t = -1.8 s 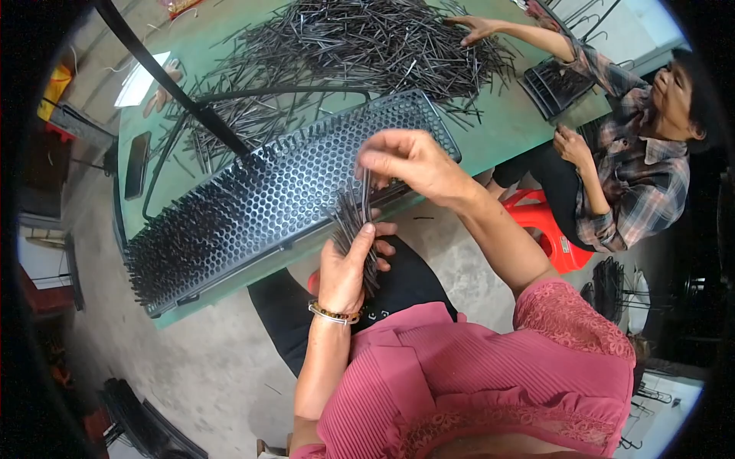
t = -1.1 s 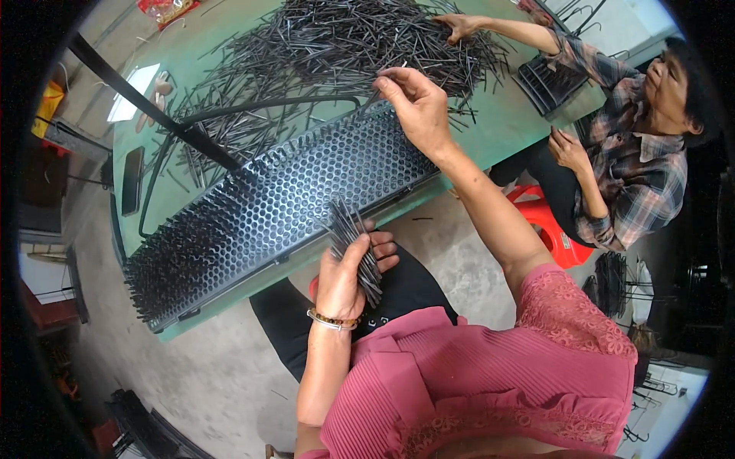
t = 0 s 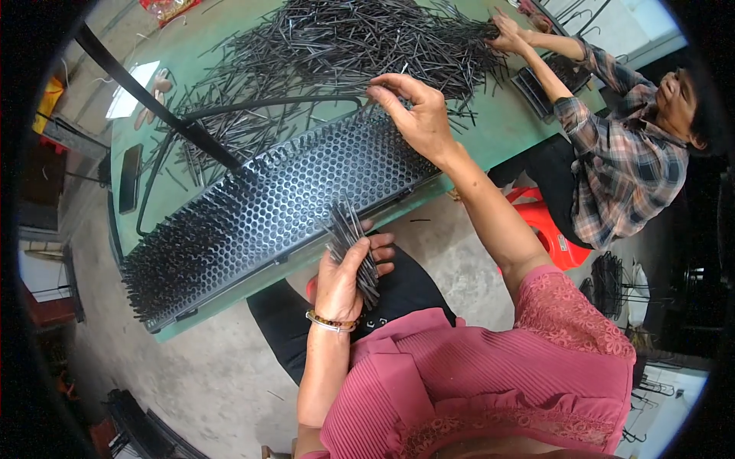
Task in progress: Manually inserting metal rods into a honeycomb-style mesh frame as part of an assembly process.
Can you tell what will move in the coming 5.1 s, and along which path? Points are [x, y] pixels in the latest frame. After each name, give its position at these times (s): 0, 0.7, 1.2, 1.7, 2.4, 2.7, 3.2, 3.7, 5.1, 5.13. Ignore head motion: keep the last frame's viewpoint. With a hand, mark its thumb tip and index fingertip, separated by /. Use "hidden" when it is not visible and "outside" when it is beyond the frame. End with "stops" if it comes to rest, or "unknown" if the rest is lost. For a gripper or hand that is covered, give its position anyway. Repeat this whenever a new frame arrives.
bundle of thin dark metal rods: [354, 248] [355, 249] [353, 249] [358, 244] [360, 237] [359, 232] [364, 235] stops
left hand: [364, 238]/[369, 224] [367, 241]/[371, 226] [367, 242]/[369, 229] [367, 234]/[370, 224] [373, 229]/[379, 218] [370, 220]/[376, 213] [371, 219]/[377, 213] [378, 228]/[382, 217] [377, 226]/[383, 212] [377, 223]/[383, 209]
right hand: [376, 94]/[375, 83] [375, 101]/[375, 90] [368, 106]/[367, 95] [371, 105]/[369, 93] [352, 191]/[349, 192] [365, 180]/[361, 178] [401, 95]/[396, 98] [395, 73]/[398, 68] [377, 98]/[379, 92] [377, 98]/[378, 91]

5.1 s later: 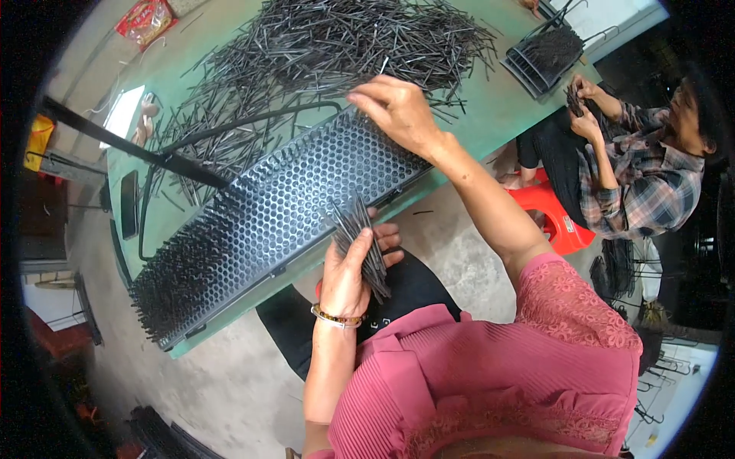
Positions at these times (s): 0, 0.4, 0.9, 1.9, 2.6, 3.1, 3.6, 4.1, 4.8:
right hand: [356, 100]/[357, 93] [345, 196]/[342, 196] [393, 72]/[385, 66] [388, 66]/[377, 62] [377, 94]/[369, 83] [362, 173]/[357, 171] [374, 161]/[369, 168] [398, 61]/[392, 56] [404, 63]/[398, 57]

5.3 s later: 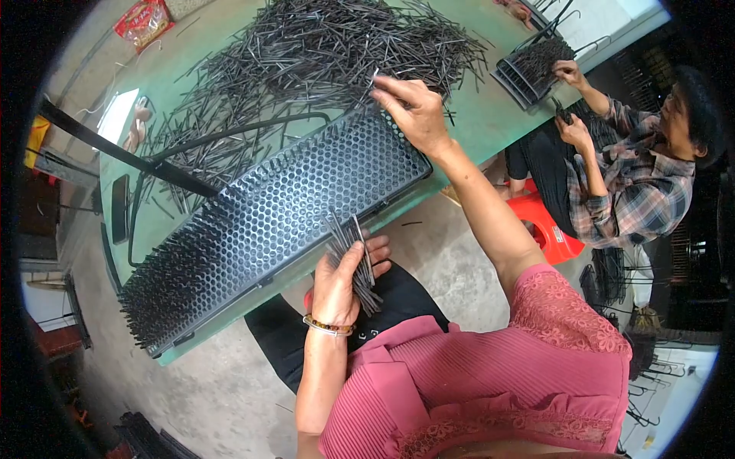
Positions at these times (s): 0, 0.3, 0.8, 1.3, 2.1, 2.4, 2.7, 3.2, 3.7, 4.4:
bundle of thin dark metal rods: [356, 262] [356, 261] [352, 263] [325, 273] [324, 290] [324, 289] [327, 288] [322, 286] [310, 286] [332, 277]
left hand: [358, 242]/[367, 233] [361, 244]/[370, 236] [354, 244]/[362, 232] [326, 253]/[339, 237] [321, 268]/[336, 254] [321, 268]/[336, 254] [324, 268]/[339, 254] [315, 262]/[333, 245] [302, 265]/[320, 249] [324, 248]/[338, 238]
right hand: [377, 96]/[377, 79] [370, 105]/[367, 92] [379, 105]/[377, 97] [321, 227]/[321, 225] [237, 156]/[239, 145] [240, 165]/[240, 153] [237, 183]/[237, 169] [241, 171]/[236, 160] [266, 207]/[267, 199] [265, 134]/[266, 127]

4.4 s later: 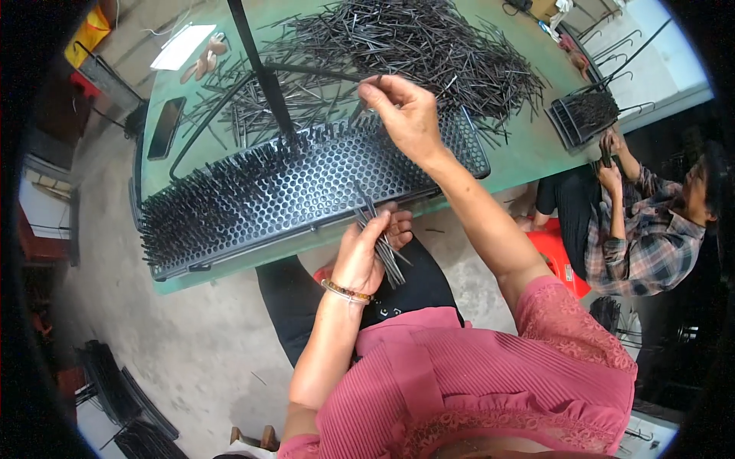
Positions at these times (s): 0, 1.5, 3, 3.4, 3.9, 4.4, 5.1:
bundle of thin dark metal rods: [380, 241] [376, 246] [378, 244] [375, 247] [363, 240] [373, 242] [377, 236]
left hand: [383, 210]/[395, 206] [380, 223]/[393, 220] [386, 222]/[401, 222] [385, 228]/[398, 223] [371, 222]/[384, 213] [385, 218]/[395, 206] [384, 225]/[392, 215]
right hand: [364, 91]/[363, 86] [349, 123]/[352, 112] [376, 86]/[369, 79] [370, 98]/[365, 87] [365, 126]/[363, 113] [389, 123]/[385, 113] [372, 109]/[374, 95]

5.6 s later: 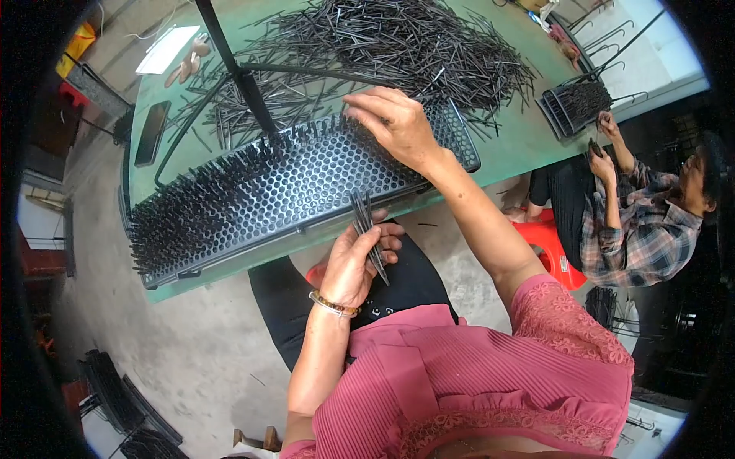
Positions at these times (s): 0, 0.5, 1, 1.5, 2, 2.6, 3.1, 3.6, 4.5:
bundle of thin dark metal rods: [369, 236] [367, 231] [368, 235] [369, 239] [369, 239] [370, 242] [373, 241] [373, 234] [390, 236]
left hand: [375, 225]/[384, 215] [375, 219]/[390, 211] [374, 214]/[387, 203] [376, 219]/[389, 210] [376, 220]/[389, 211] [377, 223]/[389, 212] [381, 223]/[393, 212] [383, 216]/[395, 205] [393, 219]/[409, 216]
right hand: [354, 113]/[351, 99] [358, 195]/[357, 198] [399, 96]/[390, 90] [390, 84]/[383, 76] [391, 94]/[384, 86] [382, 105]/[378, 93] [388, 104]/[386, 94] [383, 108]/[381, 98] [385, 175]/[377, 179]

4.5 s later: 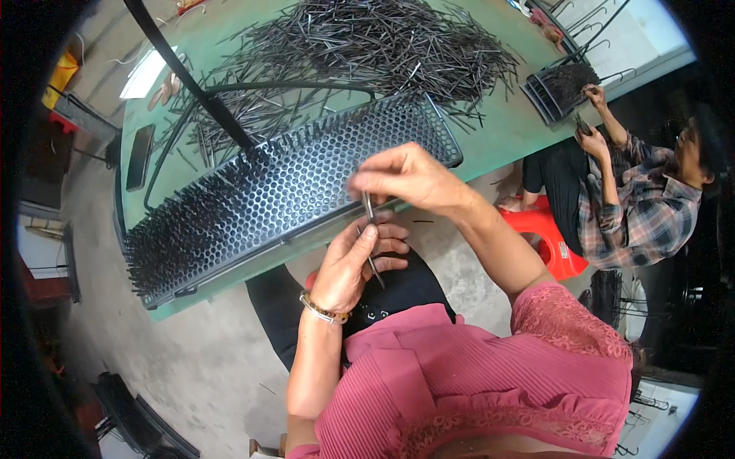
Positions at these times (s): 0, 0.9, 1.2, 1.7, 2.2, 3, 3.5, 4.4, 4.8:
bundle of thin dark metal rods: [372, 241] [379, 261] [379, 263] [381, 269] [369, 271] hidden hidden hidden hidden
left hand: [372, 225]/[391, 219] [385, 254]/[398, 227] [385, 257]/[398, 230] [385, 261]/[397, 233] [362, 247]/[373, 232] [333, 206]/[320, 171] [332, 208]/[317, 173] [231, 188]/[246, 105] [241, 166]/[248, 101]
right hand: [361, 180]/[355, 185] [375, 97]/[372, 80] [368, 107]/[365, 81] [371, 106]/[368, 89] [353, 243]/[345, 229] [390, 83]/[390, 71] [377, 100]/[383, 90] [459, 120]/[460, 116] [461, 123]/[461, 120]

